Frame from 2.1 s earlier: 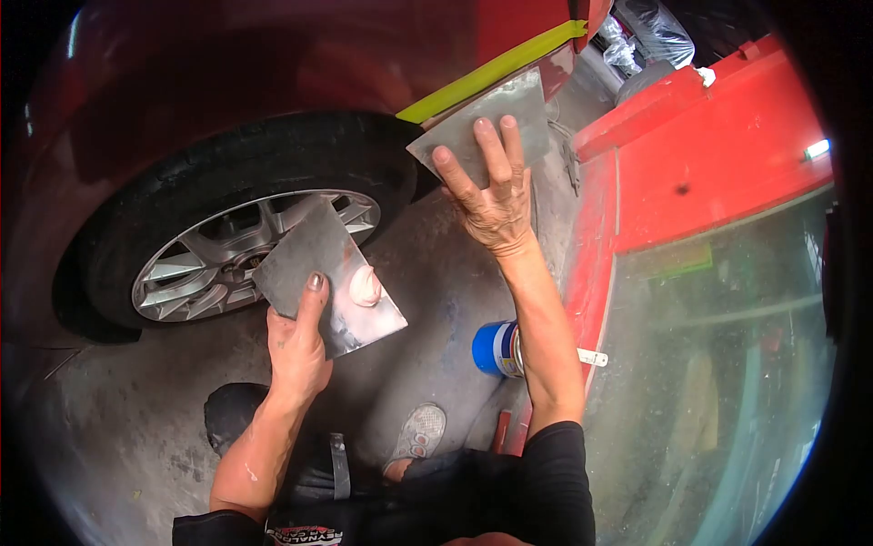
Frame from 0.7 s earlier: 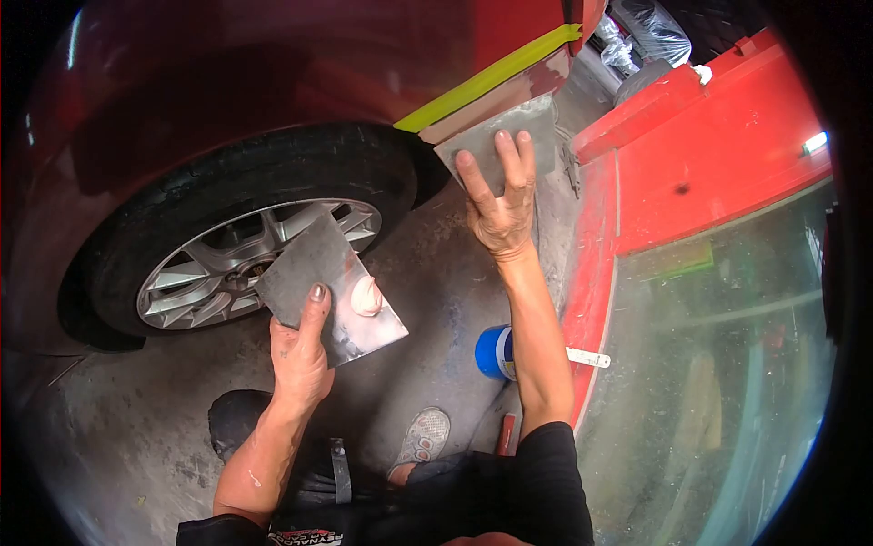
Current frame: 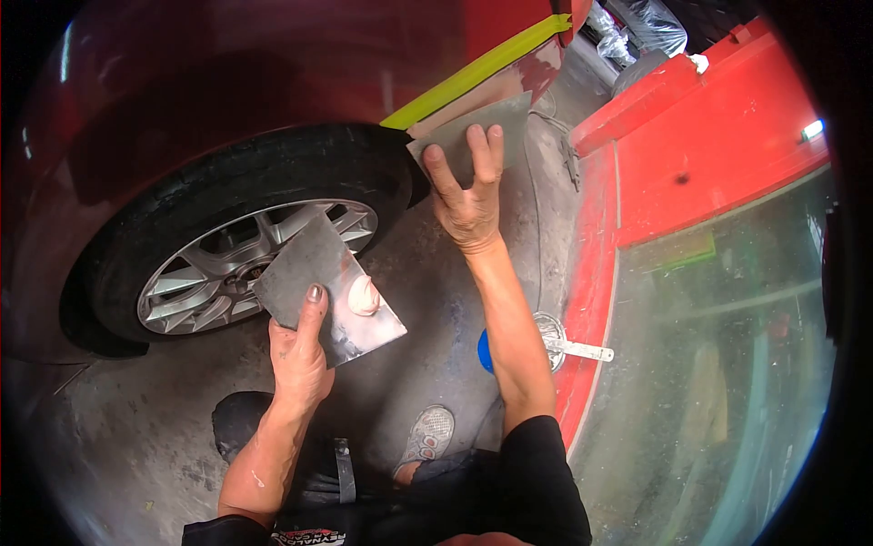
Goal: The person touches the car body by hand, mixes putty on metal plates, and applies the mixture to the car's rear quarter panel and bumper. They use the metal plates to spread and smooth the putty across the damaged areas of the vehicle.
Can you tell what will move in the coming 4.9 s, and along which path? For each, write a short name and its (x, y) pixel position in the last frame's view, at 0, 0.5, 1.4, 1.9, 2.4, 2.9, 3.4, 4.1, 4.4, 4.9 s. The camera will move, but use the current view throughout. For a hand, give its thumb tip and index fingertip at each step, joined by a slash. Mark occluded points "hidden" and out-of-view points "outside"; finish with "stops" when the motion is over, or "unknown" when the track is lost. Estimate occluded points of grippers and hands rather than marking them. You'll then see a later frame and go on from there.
metal plate with putty blob: (327, 288) (327, 290) (330, 293) (325, 297) (328, 296) (333, 294) (378, 317) (394, 333) (390, 330) (388, 329)
metal putty spreader plate: (472, 145) (468, 151) (444, 161) (444, 162) (429, 154) (411, 145) (447, 248) (464, 220) (456, 213) (451, 214)
left hand: (317, 290)/(317, 267) (314, 290)/(316, 266) (318, 292)/(328, 269) (311, 297)/(319, 271) (315, 296)/(323, 270) (321, 293)/(330, 271) (362, 299)/(380, 290) (392, 315)/(396, 299) (390, 312)/(394, 298) unknown
right hand: (437, 168)/(421, 152) (451, 185)/(434, 158) (466, 183)/(461, 164) (459, 177)/(456, 167) (446, 170)/(449, 164) (429, 167)/(432, 157) (469, 279)/(443, 240) (510, 190)/(492, 170) (501, 180)/(480, 160) (492, 179)/(472, 156)

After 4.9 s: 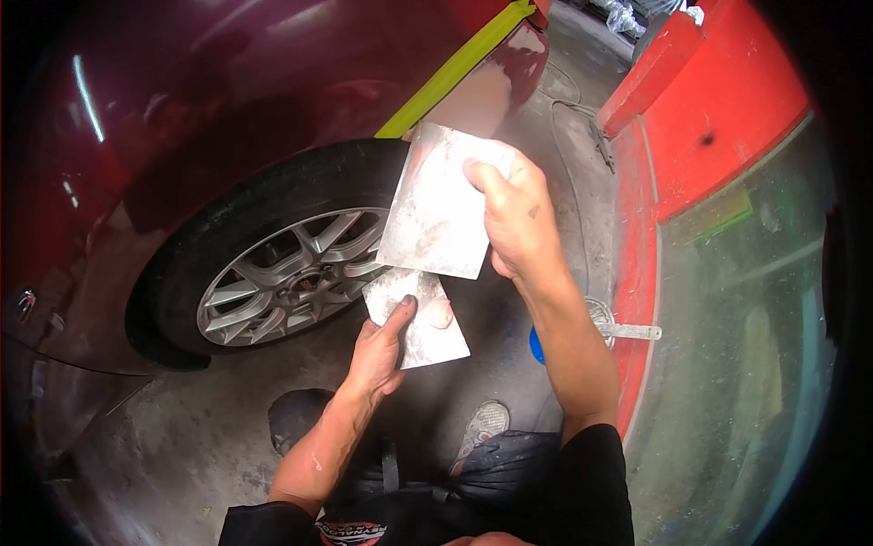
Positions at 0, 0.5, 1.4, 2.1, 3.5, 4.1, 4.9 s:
metal plate with putty blob: (418, 318) (416, 317) (393, 303) (407, 302) (388, 303) (401, 301) (409, 308)
metal putty spreader plate: (442, 201) (429, 208) (444, 303) (506, 221) (481, 234) (466, 166) (459, 285)
right hand: (470, 163)/(452, 148) (459, 171)/(442, 163) (491, 326)/(462, 301) (521, 221)/(512, 193) (497, 249)/(489, 230) (490, 184)/(484, 178) (489, 300)/(469, 277)

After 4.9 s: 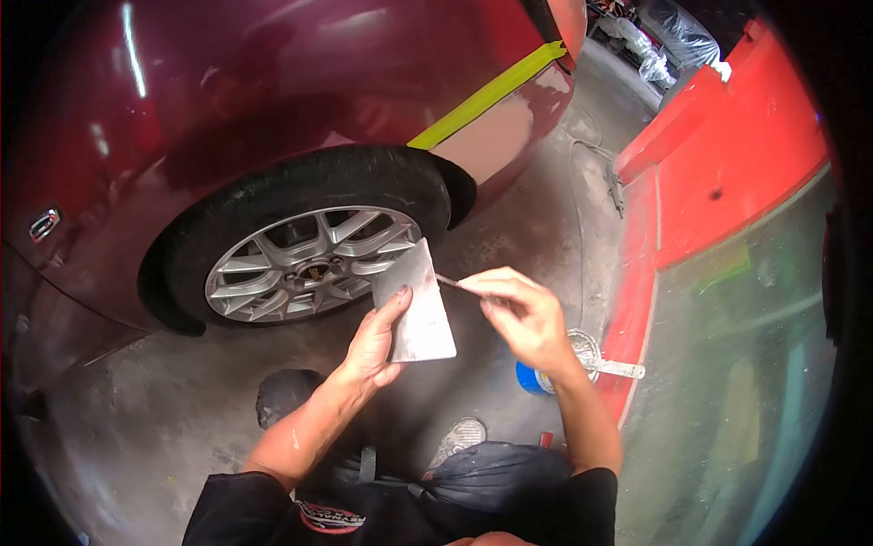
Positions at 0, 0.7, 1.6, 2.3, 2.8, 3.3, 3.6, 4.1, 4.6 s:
metal plate with putty blob: (415, 306) (397, 277) (417, 381) hidden hidden hidden hidden hidden hidden
metal putty spreader plate: (467, 288) (494, 326) (576, 288) hidden hidden hidden hidden hidden hidden
left hand: (403, 290)/(419, 290) (382, 271)/(398, 267) (419, 373)/(427, 375) unknown
right hand: (491, 306)/(477, 282) (499, 369)/(477, 353) (597, 284)/(585, 273) unknown

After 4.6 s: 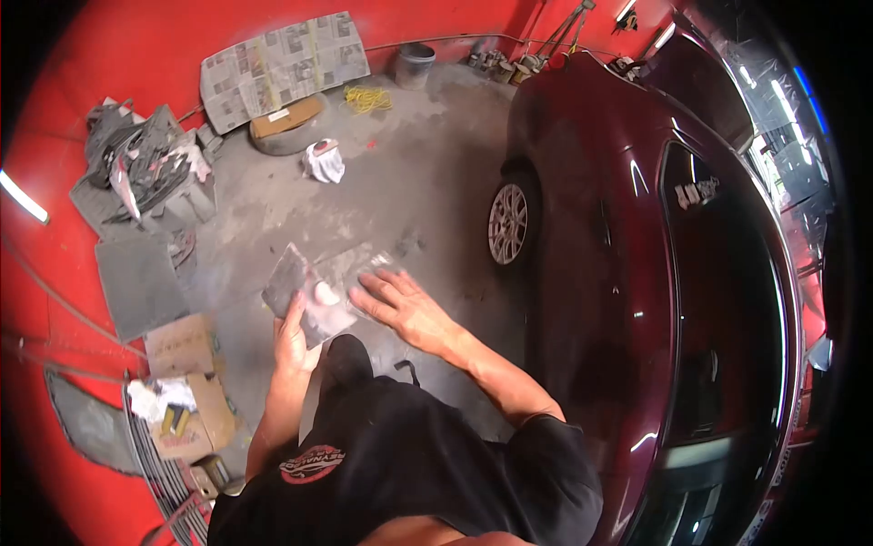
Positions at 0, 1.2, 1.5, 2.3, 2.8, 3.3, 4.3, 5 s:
metal plate with putty blob: (310, 296) (417, 31) (417, 16) (466, 8) (509, 15) (546, 27) (585, 57) (574, 65)
metal putty spreader plate: (356, 276) (435, 22) (433, 15) (479, 10) (521, 21) (558, 34) (588, 68) (569, 73)
left hand: (294, 293)/(301, 277) (416, 26)/(418, 31) (417, 12)/(418, 16) (467, 4)/(468, 9) (510, 12)/(511, 17) (548, 25)/(549, 29) (588, 57)/(587, 61) (576, 64)/(575, 69)
right hand: (392, 319)/(355, 301) (446, 21)/(436, 23) (445, 66)/(446, 76) (476, 59)/(472, 62) (503, 52)/(498, 58) (469, 62)/(461, 60) (543, 77)/(529, 74) (543, 78)/(532, 73)

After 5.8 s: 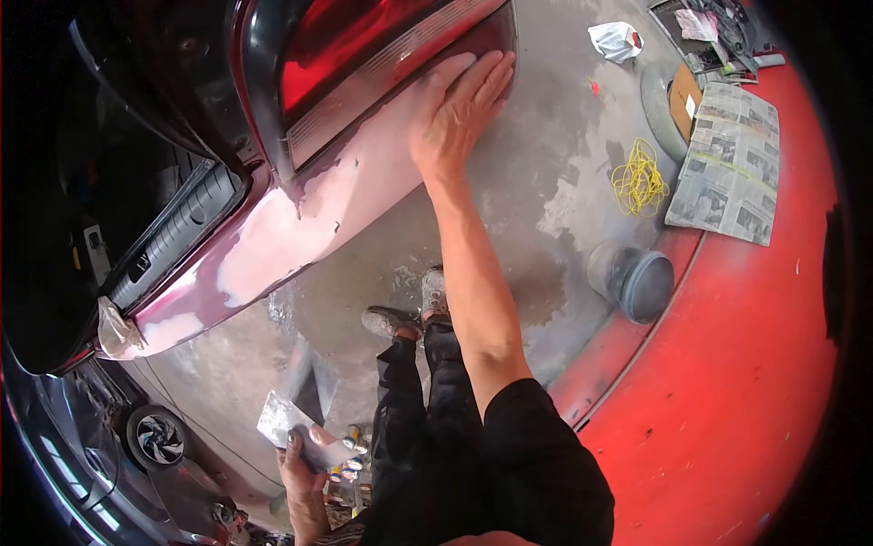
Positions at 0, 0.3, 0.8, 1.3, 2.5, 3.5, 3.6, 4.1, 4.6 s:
metal plate with putty blob: (304, 431) (297, 434) (300, 436) (289, 428) (375, 290) (143, 323) (142, 311) (142, 298) (138, 293)
metal putty spreader plate: (307, 378) (299, 383) (304, 388) (294, 381) (491, 299) (431, 204) (416, 197) (412, 205) (410, 183)
left hand: (290, 434)/(294, 418) (285, 436)/(289, 420) (289, 438)/(292, 422) (275, 431)/(283, 416) (362, 305)/(363, 283) (143, 324)/(131, 313) (143, 322)/(133, 310) (152, 300)/(133, 305) (152, 289)/(132, 299)
right hand: (419, 83)/(489, 60) (331, 160)/(399, 105) (426, 98)/(494, 79) (329, 190)/(398, 155) (498, 314)/(481, 303) (470, 214)/(433, 203) (457, 205)/(414, 196) (444, 211)/(402, 206) (454, 179)/(398, 190)

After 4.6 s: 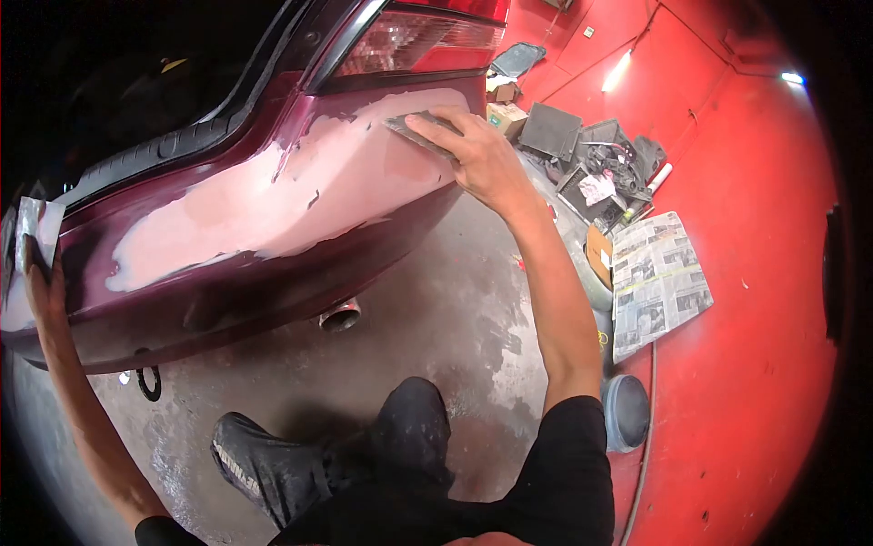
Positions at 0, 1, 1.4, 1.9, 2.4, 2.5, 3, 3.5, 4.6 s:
metal putty spreader plate: (420, 134) (435, 175) (417, 125) (406, 194) (432, 137) (424, 122) (401, 198) (440, 196) (395, 244)
left hand: (49, 253)/(30, 236) (41, 250)/(28, 234) (36, 251)/(26, 238) (37, 252)/(27, 238) (37, 247)/(29, 233) (37, 247)/(29, 233) (38, 251)/(32, 238) (36, 244)/(32, 230) (28, 239)/(31, 226)
right hand: (456, 148)/(415, 120) (467, 191)/(425, 155) (445, 140)/(409, 111) (427, 220)/(389, 172) (463, 155)/(431, 119) (457, 140)/(424, 107) (425, 222)/(388, 177) (464, 212)/(435, 174) (408, 263)/(380, 225)

